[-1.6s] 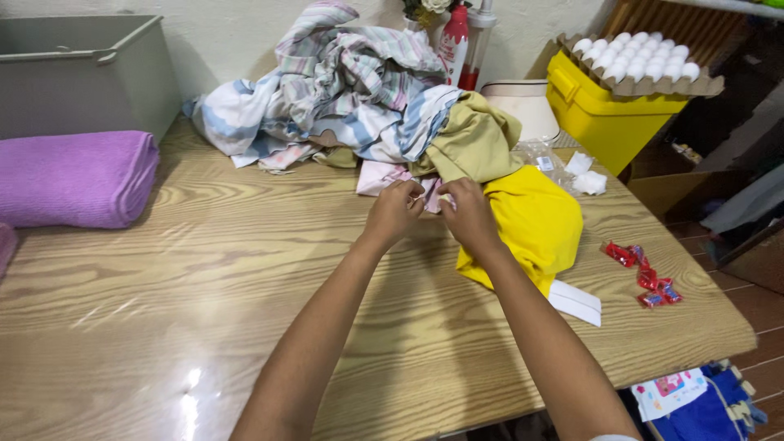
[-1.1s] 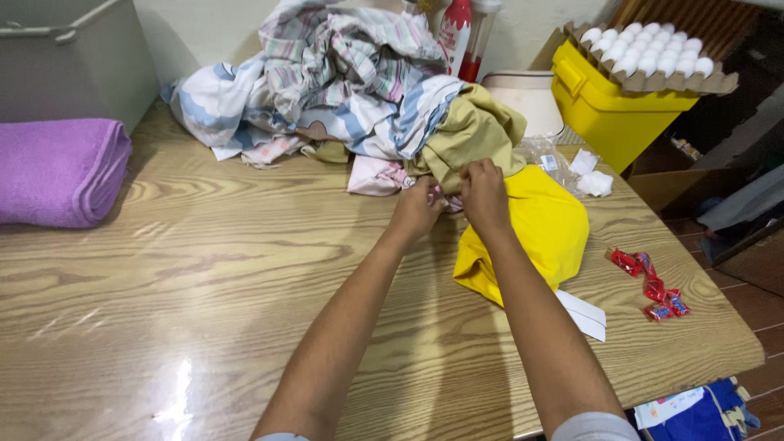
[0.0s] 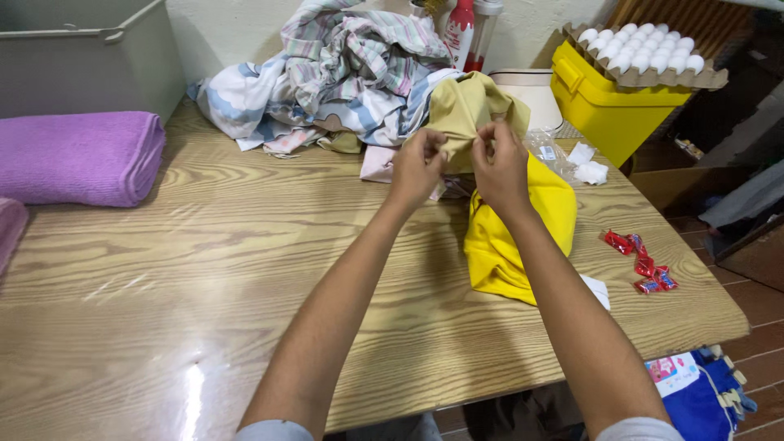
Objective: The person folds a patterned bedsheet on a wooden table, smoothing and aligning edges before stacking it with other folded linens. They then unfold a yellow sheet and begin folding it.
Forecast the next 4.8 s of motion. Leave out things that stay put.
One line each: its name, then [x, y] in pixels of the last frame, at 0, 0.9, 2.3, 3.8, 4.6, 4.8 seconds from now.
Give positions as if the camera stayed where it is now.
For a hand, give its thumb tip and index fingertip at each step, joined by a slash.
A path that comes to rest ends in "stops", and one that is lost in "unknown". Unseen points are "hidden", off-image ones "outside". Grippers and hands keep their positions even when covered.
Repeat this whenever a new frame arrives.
olive-yellow pillowcase with flower and star print: [466, 119] [276, 179] [228, 226] [272, 219] stops
left hand: [449, 148]/[444, 135] [251, 75]/[241, 75] [290, 210]/[272, 206] [201, 206]/[185, 209] [181, 218]/[170, 214] [151, 219]/[144, 208]
right hand: [477, 138]/[483, 135] [311, 79]/[321, 78] [293, 246]/[295, 219] [382, 188]/[382, 186] [378, 223]/[379, 205] [411, 203]/[402, 189]

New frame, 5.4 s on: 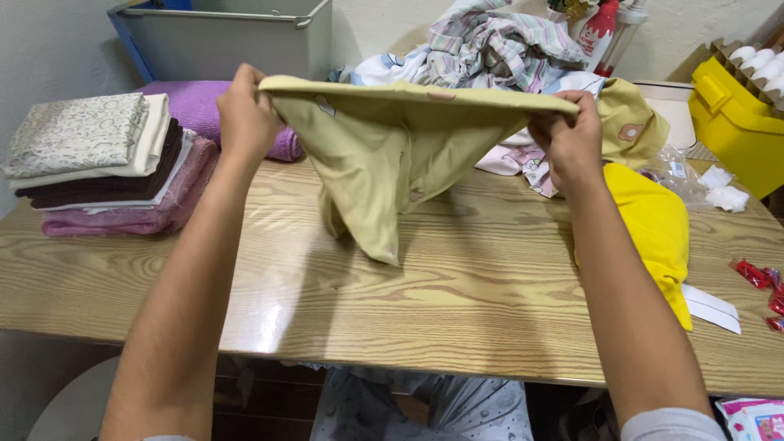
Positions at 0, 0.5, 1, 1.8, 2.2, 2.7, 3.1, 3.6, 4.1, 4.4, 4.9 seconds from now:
olive-yellow pillowcase with flower and star print: [392, 145] [405, 116] [420, 215] [417, 237] stops
left hand: [266, 87]/[268, 85] [261, 39]/[254, 33] [296, 243]/[294, 244] [351, 215]/[342, 184] [314, 209]/[318, 192] [322, 201]/[318, 181] [349, 178]/[345, 160] [341, 169]/[341, 156] [334, 158]/[335, 150] [336, 162]/[337, 151] [340, 178]/[339, 162]
right hand: [547, 107]/[557, 99] [567, 82]/[591, 68] [546, 267]/[536, 253] [445, 226]/[456, 195] [454, 233]/[463, 205] [479, 183]/[484, 184] [504, 165]/[512, 161] [496, 181]/[506, 168] [506, 172]/[510, 167] [478, 190]/[483, 194] [481, 199]/[488, 193]

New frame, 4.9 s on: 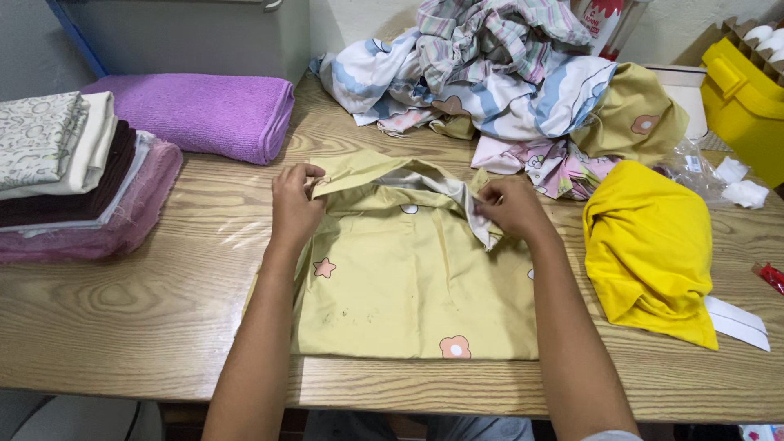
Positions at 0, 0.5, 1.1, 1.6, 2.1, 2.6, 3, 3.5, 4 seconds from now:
olive-yellow pillowcase with flower and star print: [410, 260] [409, 252] [414, 255] [412, 231] [418, 242] [415, 243] [413, 246] [404, 241] [399, 235]
left hand: [321, 193]/[318, 175] [308, 185]/[304, 165] [314, 203]/[315, 171] [292, 178]/[277, 162] [297, 196]/[294, 176] [315, 193]/[296, 173] [379, 204]/[378, 165] [488, 203]/[499, 176] [487, 160]/[485, 145]
right hand: [478, 210]/[485, 203] [518, 164]/[527, 155] [496, 193]/[507, 171] [547, 171]/[557, 164] [512, 190]/[526, 154] [520, 175]/[535, 156] [518, 176]/[532, 159] [523, 166]/[541, 153] [508, 180]/[514, 166]

